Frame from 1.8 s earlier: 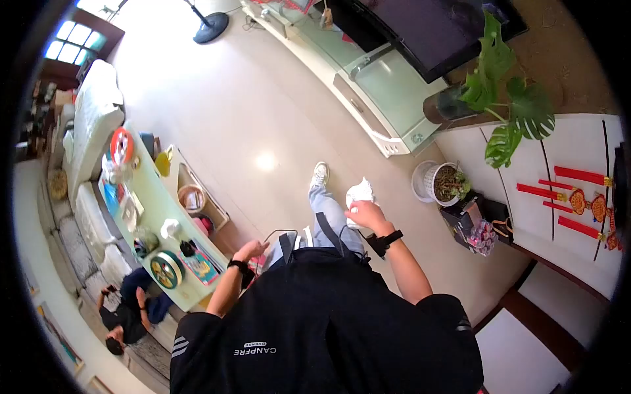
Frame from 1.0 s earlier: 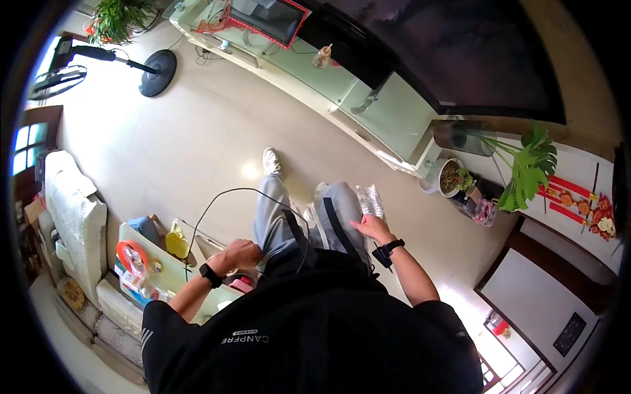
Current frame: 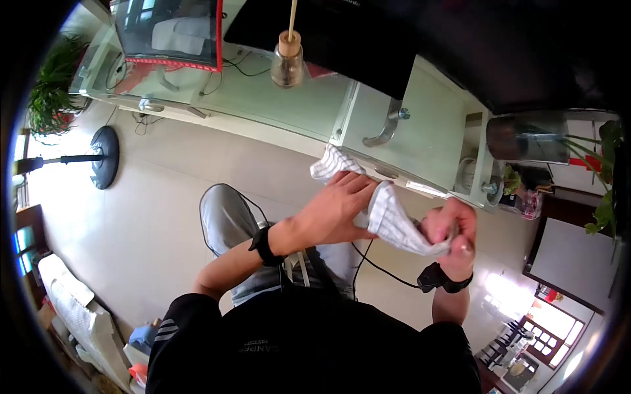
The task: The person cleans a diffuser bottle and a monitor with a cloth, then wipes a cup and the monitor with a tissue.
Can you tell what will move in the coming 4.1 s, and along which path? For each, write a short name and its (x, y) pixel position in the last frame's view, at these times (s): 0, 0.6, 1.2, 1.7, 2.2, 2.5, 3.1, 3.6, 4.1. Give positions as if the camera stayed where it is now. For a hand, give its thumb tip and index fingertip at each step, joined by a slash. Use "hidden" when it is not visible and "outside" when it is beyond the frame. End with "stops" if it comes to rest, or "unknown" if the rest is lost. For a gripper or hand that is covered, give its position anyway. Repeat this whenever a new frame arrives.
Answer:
white striped cloth: (389, 212) (387, 219) (445, 185) (424, 181) (412, 185) (411, 182) stops
left hand: (371, 233)/(382, 184) (355, 207)/(364, 200) (425, 184)/(438, 173) (325, 188)/(336, 182) (220, 233)/(218, 228) (241, 257)/(240, 254) (251, 237)/(251, 234) (256, 212)/(256, 208) (252, 176)/(253, 173)
right hand: (450, 244)/(437, 233) (425, 226)/(436, 212) (471, 185)/(473, 178) (437, 173)/(441, 167) (436, 173)/(440, 166) (434, 174)/(438, 165) stops

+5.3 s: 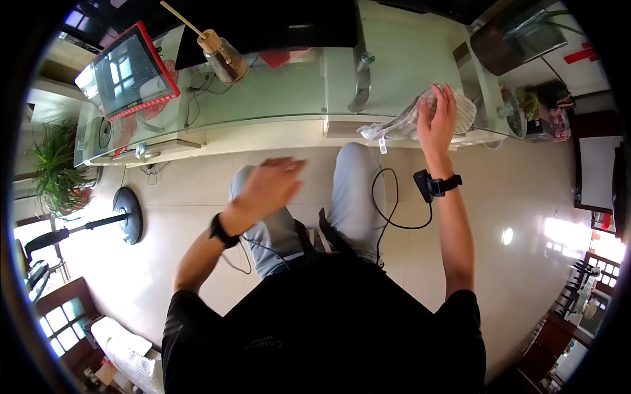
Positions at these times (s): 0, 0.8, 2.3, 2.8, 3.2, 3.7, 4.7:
white striped cloth: (418, 116) (345, 90) (214, 104) (215, 103) (217, 112) (225, 153) (204, 185)
glass diffuser bottle with wooden cap and reed: (225, 58) (225, 58) (223, 55) (236, 43) (267, 32) (278, 48) (264, 202)
left hand: (296, 184)/(302, 163) (349, 146)/(339, 113) (217, 117)/(191, 105) (227, 110)/(199, 99) (210, 107)/(213, 98) (191, 153)/(204, 123) (204, 206)/(223, 175)
right hand: (429, 101)/(435, 87) (350, 91)/(358, 68) (208, 67)/(225, 42) (217, 53)/(236, 26) (250, 35)/(268, 5) (252, 60)/(270, 21) (224, 242)/(210, 196)

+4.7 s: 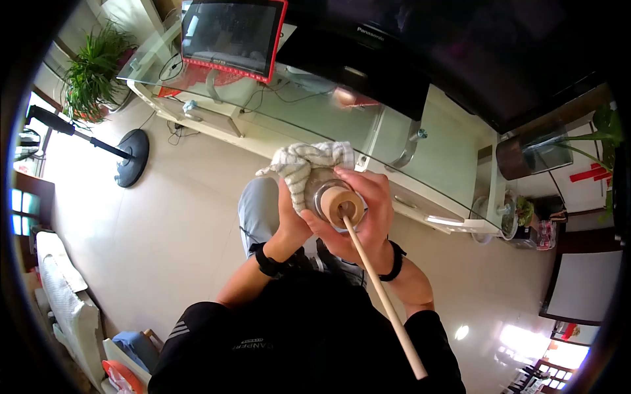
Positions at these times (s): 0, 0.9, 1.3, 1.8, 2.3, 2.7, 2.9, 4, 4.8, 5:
white striped cloth: (301, 165) (297, 204) (286, 199) (288, 208) (262, 179) (270, 169) (275, 177) (268, 215) (283, 208) (286, 209)
glass diffuser bottle with wooden cap and reed: (338, 202) (312, 167) (303, 172) (292, 172) (304, 162) (309, 154) (298, 162) (290, 200) (301, 193) (306, 194)
left hand: (293, 181)/(318, 167) (282, 161)/(307, 151) (284, 166)/(299, 154) (280, 162)/(293, 153) (258, 168)/(282, 150) (283, 162)/(279, 130) (299, 183)/(269, 140) (268, 177)/(309, 171) (285, 181)/(319, 165) (295, 183)/(323, 166)
right hand: (310, 215)/(343, 172) (295, 184)/(317, 146) (287, 183)/(308, 145) (279, 199)/(297, 143) (283, 195)/(305, 141) (291, 189)/(331, 126) (291, 196)/(322, 130) (326, 213)/(314, 191) (336, 238)/(313, 196) (318, 243)/(343, 184)

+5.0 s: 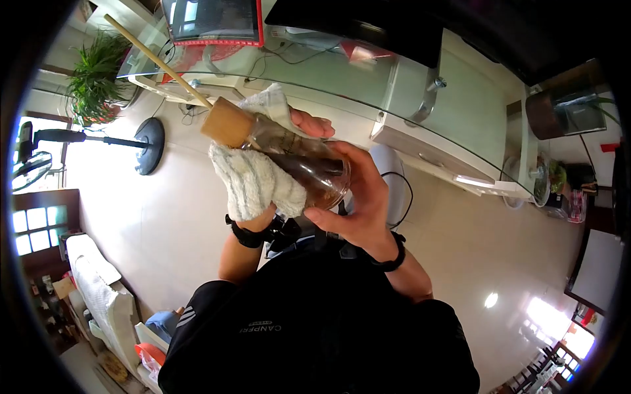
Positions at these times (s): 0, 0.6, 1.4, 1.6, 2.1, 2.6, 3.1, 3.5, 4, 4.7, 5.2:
white striped cloth: (254, 177) (274, 187) (321, 191) (317, 177) (315, 184) (318, 187) (371, 179) (414, 190) (424, 183) (475, 181) (521, 164)
glass diffuser bottle with wooden cap and reed: (284, 158) (290, 156) (360, 184) (366, 178) (375, 169) (377, 176) (429, 171) (468, 179) (473, 178) (523, 168) (555, 158)
left hand: (254, 146)/(302, 122) (295, 142)/(332, 136) (335, 173)/(345, 155) (341, 171)/(348, 146) (354, 174)/(333, 127) (333, 191)/(335, 151) (392, 181)/(390, 174) (422, 181)/(437, 187) (437, 203)/(438, 181) (491, 189)/(491, 182) (534, 172)/(533, 163)
right hand: (306, 213)/(332, 141) (331, 205)/(331, 160) (366, 170)/(351, 142) (390, 160)/(378, 114) (434, 176)/(408, 124) (402, 210)/(419, 141) (426, 180)/(459, 148) (489, 204)/(485, 149) (483, 189)/(511, 165) (526, 176)/(541, 163) (557, 157)/(565, 152)

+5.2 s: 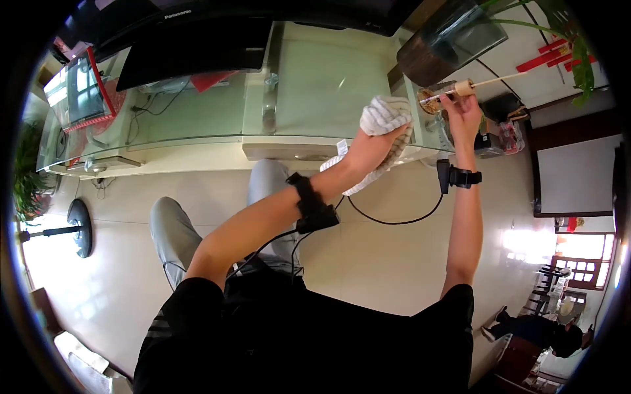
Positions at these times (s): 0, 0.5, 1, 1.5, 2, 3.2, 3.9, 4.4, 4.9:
white striped cloth: (383, 123) (400, 116) (400, 115) (363, 120) (236, 166) (186, 117) (151, 122) (122, 111) (156, 89)
left hand: (402, 124)/(402, 114) (415, 116)/(416, 109) (417, 111)/(415, 106) (381, 137)/(377, 110) (239, 177)/(230, 160) (162, 146)/(151, 126) (139, 159)/(127, 136) (141, 149)/(120, 126) (163, 85)/(147, 80)
right hand: (442, 95)/(453, 85) (440, 90)/(448, 82) (437, 93)/(446, 83) (374, 170)/(392, 150) (304, 191)/(305, 178) (188, 119)/(189, 95) (172, 87)/(169, 69) (130, 65)/(132, 57) (156, 68)/(166, 57)

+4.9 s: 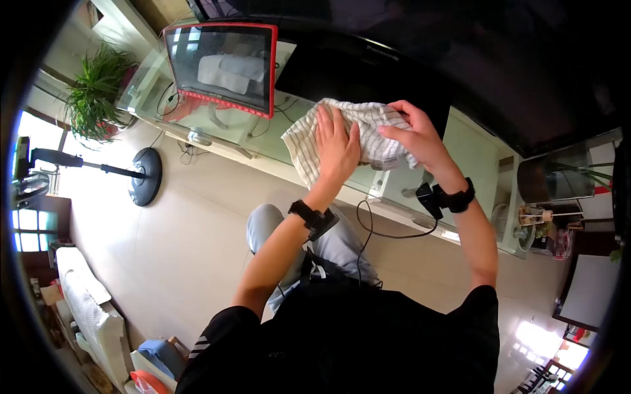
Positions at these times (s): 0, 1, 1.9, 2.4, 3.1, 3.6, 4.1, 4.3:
white striped cloth: (355, 133) (342, 91) (378, 104) (419, 128) (451, 189) (462, 203) (464, 185) (465, 171)
left hand: (356, 127)/(333, 106) (350, 88)/(328, 71) (395, 97)/(378, 68) (440, 129)/(436, 96) (469, 205)/(475, 179) (456, 222)/(463, 192) (449, 219)/(464, 200) (453, 212)/(472, 195)
right hand: (380, 125)/(384, 112) (369, 81)/(363, 81) (413, 112)/(408, 109) (450, 145)/(447, 139) (480, 225)/(482, 215) (488, 240)/(499, 233) (474, 184)/(494, 166) (474, 160)/(486, 143)

